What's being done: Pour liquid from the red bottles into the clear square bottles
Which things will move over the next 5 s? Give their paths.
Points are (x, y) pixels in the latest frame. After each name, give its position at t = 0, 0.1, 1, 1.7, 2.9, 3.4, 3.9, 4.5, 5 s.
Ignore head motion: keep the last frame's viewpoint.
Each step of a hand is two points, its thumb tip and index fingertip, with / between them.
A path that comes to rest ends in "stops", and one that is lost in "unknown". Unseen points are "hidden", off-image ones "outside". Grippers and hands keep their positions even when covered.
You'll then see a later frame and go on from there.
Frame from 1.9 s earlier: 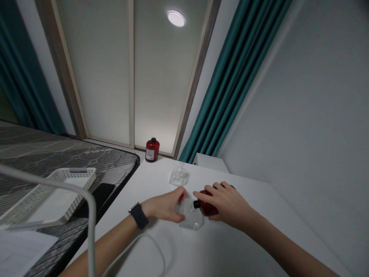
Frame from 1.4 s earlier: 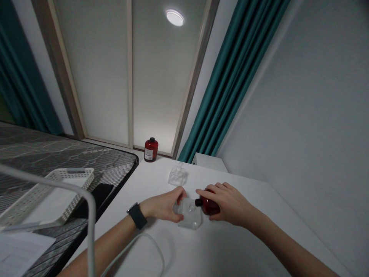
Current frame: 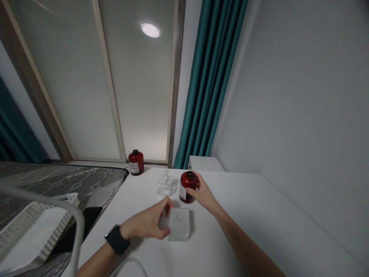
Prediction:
white pump dispenser top: hidden hidden hidden (207, 192) (210, 188) (201, 188) (190, 194) (183, 202) (182, 205)
left hand: (165, 233)/(170, 214) (164, 234)/(170, 214) (166, 228)/(172, 209) (168, 226)/(172, 208) (168, 223)/(173, 206) (168, 225)/(173, 208) stops
right hand: (187, 189)/(191, 172) (184, 188)/(191, 169) (199, 191)/(194, 187) (191, 201)/(185, 198) (207, 188)/(207, 184) (202, 186)/(203, 184) (190, 198)/(192, 189) (185, 208)/(182, 199) (186, 213)/(181, 204)

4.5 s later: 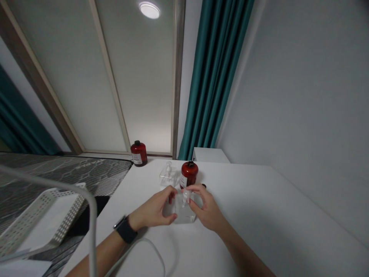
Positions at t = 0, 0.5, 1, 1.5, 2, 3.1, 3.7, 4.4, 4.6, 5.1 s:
right hand: (189, 200)/(185, 190) (190, 204)/(184, 196) (191, 204)/(185, 189) (186, 206)/(184, 186) (188, 203)/(187, 182) (188, 208)/(188, 180) (193, 210)/(185, 183) (192, 208)/(185, 183) (192, 209)/(185, 182) (186, 206)/(185, 182)

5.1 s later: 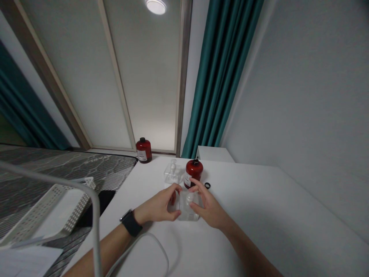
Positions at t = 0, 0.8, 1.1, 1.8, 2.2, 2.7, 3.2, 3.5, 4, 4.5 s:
left hand: (177, 214)/(181, 195) (179, 214)/(182, 195) (179, 213)/(182, 195) (181, 211)/(185, 193) (182, 211)/(185, 193) (177, 211)/(186, 190) (180, 208)/(184, 194) (181, 216)/(186, 194) (181, 217)/(187, 191) (183, 219)/(186, 193)
right hand: (190, 203)/(190, 180) (189, 202)/(185, 189) (190, 201)/(186, 191) (189, 199)/(186, 189) (188, 199)/(185, 188) (187, 202)/(184, 189) (190, 212)/(184, 186) (195, 207)/(189, 185) (198, 196)/(192, 186) (189, 219)/(186, 190)

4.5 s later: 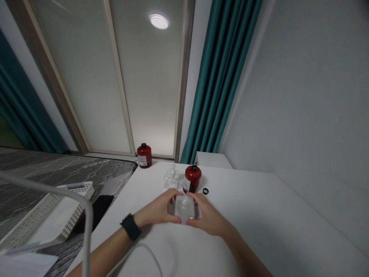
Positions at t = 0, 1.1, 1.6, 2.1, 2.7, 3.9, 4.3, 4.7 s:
clear square bottle: (184, 209) (222, 197) (222, 191) (225, 184) stops
white pump dispenser top: (184, 200) (225, 190) (225, 184) (226, 177) stops
left hand: (181, 224)/(185, 198) (187, 220)/(196, 213) (188, 220)/(197, 215) (188, 220)/(196, 215) (188, 219)/(196, 215) (165, 184)/(165, 179) (165, 180)/(161, 170) (171, 181)/(169, 167)
right hand: (187, 224)/(185, 195) (224, 205)/(225, 187) (231, 197)/(229, 186) (224, 206)/(213, 194) (222, 206)/(214, 192) (206, 189)/(207, 174) (211, 184)/(208, 174) (205, 188)/(202, 177)

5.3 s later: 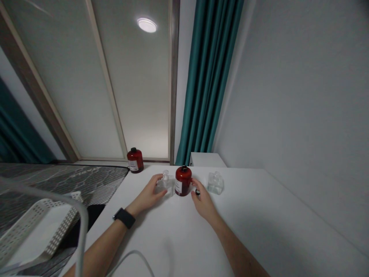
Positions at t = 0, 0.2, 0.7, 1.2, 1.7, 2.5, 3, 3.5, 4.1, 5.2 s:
small black bottle cap: (198, 192) (198, 192) (197, 191) (197, 173) (184, 164) (183, 168) stops
left hand: (166, 189)/(166, 177) (166, 190)/(166, 180) (167, 193)/(166, 181) (166, 188)/(161, 170) (182, 180)/(181, 168) (183, 177)/(183, 170) (184, 178)/(183, 171) (184, 177)/(183, 170) (184, 178)/(183, 171) (184, 179)/(181, 173)
right hand: (193, 192)/(191, 179) (192, 192)/(190, 179) (198, 195)/(191, 185) (195, 175)/(194, 171) (186, 167)/(184, 165) (186, 170)/(185, 169) (187, 170)/(185, 168) (190, 165)/(186, 163) (187, 170)/(180, 166) (186, 171)/(182, 170)

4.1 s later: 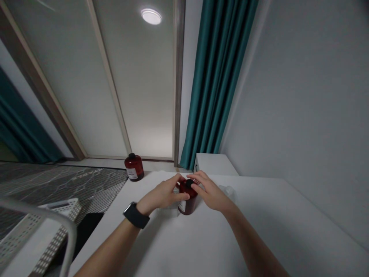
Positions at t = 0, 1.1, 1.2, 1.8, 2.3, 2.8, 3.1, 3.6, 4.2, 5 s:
red bottle with white label: (187, 198) (187, 198) (187, 198) (188, 197) (203, 186) (215, 177) stops
white pump dispenser top: (229, 190) (229, 190) (229, 190) (229, 188) (229, 187) (230, 181) stops
small black bottle cap: (190, 182) (189, 183) (189, 183) (189, 183) (205, 173) (217, 165) stops
clear square bottle with pump: (169, 211) (169, 211) (169, 211) (169, 211) (169, 211) (169, 211) (169, 211) (169, 211) (171, 204) (187, 202)
red bottle with white label: (134, 168) (134, 168) (134, 168) (134, 168) (134, 168) (134, 168) (134, 168) (134, 168) (133, 168) (153, 186)
right hand: (193, 185)/(184, 179) (191, 186)/(186, 184) (191, 186)/(186, 184) (225, 189)/(223, 179) (226, 199)/(231, 181) (228, 193)/(233, 180) (234, 193)/(235, 187) (200, 207)/(195, 197) (171, 213)/(169, 194) (186, 208)/(186, 196)

